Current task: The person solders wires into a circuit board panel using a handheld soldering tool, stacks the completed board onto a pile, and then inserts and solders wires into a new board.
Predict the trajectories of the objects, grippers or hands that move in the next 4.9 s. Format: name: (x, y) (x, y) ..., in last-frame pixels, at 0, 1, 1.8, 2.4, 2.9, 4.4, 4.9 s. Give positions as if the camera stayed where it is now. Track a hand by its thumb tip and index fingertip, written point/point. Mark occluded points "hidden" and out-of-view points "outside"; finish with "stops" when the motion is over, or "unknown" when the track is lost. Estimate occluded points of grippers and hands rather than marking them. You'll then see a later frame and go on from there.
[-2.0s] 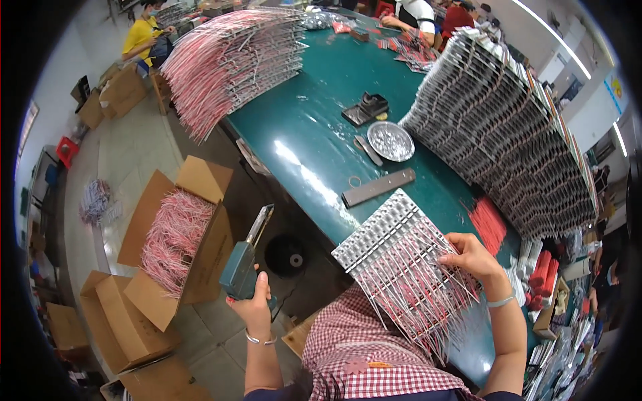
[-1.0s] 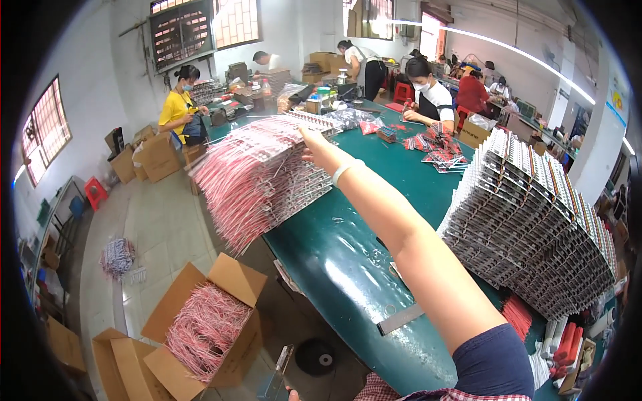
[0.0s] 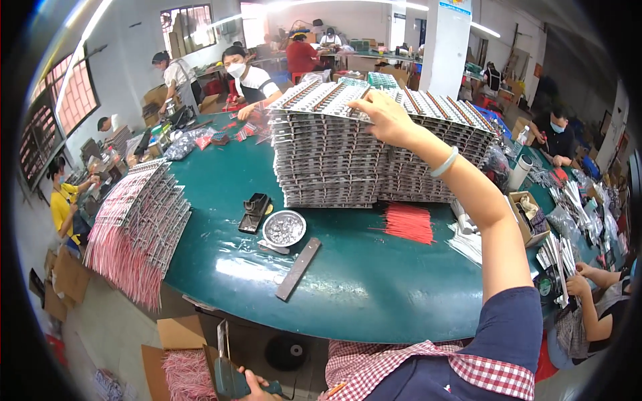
dark green soldering gun: (228, 375) (271, 346) (317, 286) (309, 304) (300, 312) (294, 330) (280, 367)
white circuit board panel: (321, 98) (369, 282) (363, 282) stops
left hand: (247, 370)/(241, 368) (292, 344)/(280, 338) (337, 294)/(337, 296) (329, 308)/(316, 300) (323, 316)/(307, 309) (318, 334)/(306, 328) (306, 358)/(295, 355)
right hand: (366, 130)/(352, 105) (387, 327)/(371, 314) (566, 338)/(551, 349) (529, 362)/(517, 364) (534, 347)/(522, 359) (524, 355)/(512, 361) (506, 398)/outside

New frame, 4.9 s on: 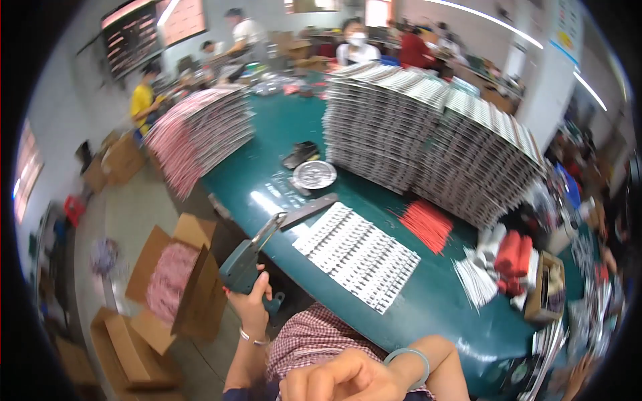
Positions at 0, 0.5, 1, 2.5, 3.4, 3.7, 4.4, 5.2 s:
dark green soldering gun: (242, 265) (194, 306) (191, 324) (231, 257) (292, 230) (290, 236) (286, 230) (296, 235)
left hand: (266, 272)/(261, 265) (214, 307)/(212, 306) (209, 325)/(205, 323) (253, 265)/(248, 256) (303, 244)/(305, 237) (300, 244)/(302, 235) (298, 242)/(295, 231) (312, 253)/(304, 236)
right hand: outside outside outside outside (396, 301)/(405, 279) (369, 321)/(382, 290) (435, 233)/(438, 224) (439, 222)/(435, 214)

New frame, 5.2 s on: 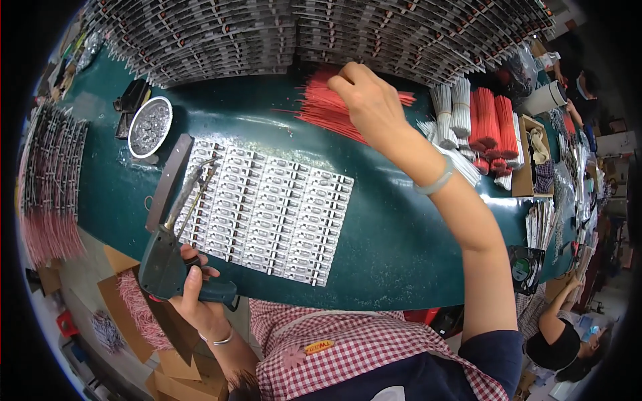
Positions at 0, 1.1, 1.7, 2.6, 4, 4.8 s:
dark green soldering gun: (164, 261) (278, 255) (301, 251) (294, 263) (300, 267) (283, 275)
small bunch of red wires: (373, 94) (387, 193) stops
left hand: (194, 269)/(173, 245) (298, 271)/(282, 250) (318, 264)/(307, 252) (313, 273)/(302, 259) (315, 277)/(306, 265) (305, 283)/(292, 268)
right hand: (347, 97)/(335, 88) (364, 192)/(360, 183) (365, 195)/(360, 184) (367, 194)/(361, 183) (363, 205)/(358, 191) (362, 202)/(358, 190)

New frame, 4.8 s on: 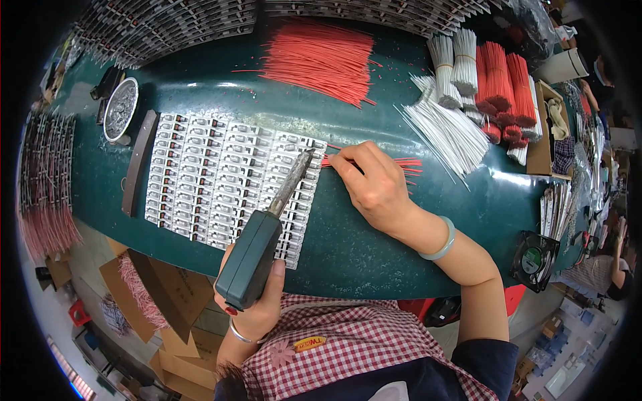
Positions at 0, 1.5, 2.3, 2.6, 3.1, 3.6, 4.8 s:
dark green soldering gun: (251, 256) (256, 264) (270, 263) (261, 271) (257, 276) (271, 273) (266, 282)
small bunch of red wires: (373, 164) (370, 174) (368, 184) (368, 185) (367, 193) (366, 194) (364, 203)
left hand: (276, 265)/(261, 248) (279, 272)/(266, 256) (284, 274)/(273, 260) (279, 277)/(268, 266) (277, 283)/(265, 268) (285, 280)/(275, 270) (283, 288)/(273, 277)
right hand: (345, 172)/(338, 157) (342, 180)/(335, 166) (338, 191)/(332, 175) (339, 191)/(332, 176) (341, 199)/(332, 186) (335, 201)/(330, 184) (336, 208)/(327, 195)

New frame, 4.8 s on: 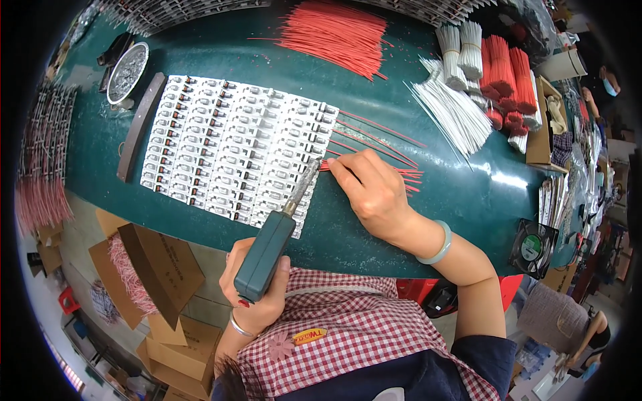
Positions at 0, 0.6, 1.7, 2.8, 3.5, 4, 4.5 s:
dark green soldering gun: (266, 253) (258, 263) (269, 261) (267, 269) (257, 278) (265, 278) (257, 285)
small bunch of red wires: (372, 172) (373, 173) (369, 183) (366, 191) (365, 195) (363, 200) (363, 201)
left hand: (283, 261)/(273, 247) (277, 268)/(268, 254) (283, 270)/(275, 258) (281, 277)/(273, 265) (276, 282)/(266, 268) (280, 283)/(270, 272) (276, 288)/(267, 276)
right hand: (343, 177)/(336, 161) (341, 178)/(338, 162) (340, 187)/(330, 169) (337, 194)/(329, 180) (336, 199)/(330, 185) (334, 203)/(326, 189) (333, 205)/(325, 189)

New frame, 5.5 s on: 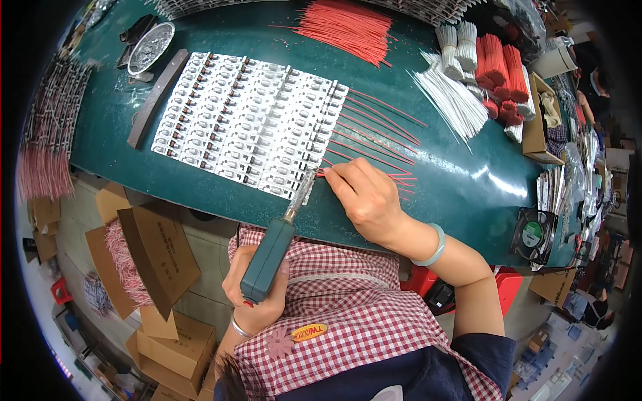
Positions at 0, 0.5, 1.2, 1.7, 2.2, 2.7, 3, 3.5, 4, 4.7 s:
dark green soldering gun: (269, 258) (256, 266) (265, 266) (262, 267) (250, 276) (265, 263) (250, 272) (254, 273) (261, 273) (252, 279)
small bunch of red wires: (367, 181) (366, 186) (363, 189) (363, 189) (362, 190) (363, 190) (362, 191) (360, 197) stops
left hand: (283, 264)/(274, 254) (275, 270)/(265, 256) (280, 271)/(271, 259) (280, 272)/(269, 261) (270, 281)/(257, 266) (281, 270)/(270, 259) (270, 274)/(258, 259) (271, 278)/(260, 264) (275, 276)/(268, 266) (270, 279)/(261, 269)
right hand: (337, 187)/(331, 170) (338, 190)/(332, 173) (334, 194)/(329, 179) (335, 194)/(330, 179) (337, 195)/(330, 178) (337, 195)/(329, 178) (334, 193)/(331, 180) (337, 200)/(329, 184) (334, 205)/(326, 188) (332, 204)/(325, 188)

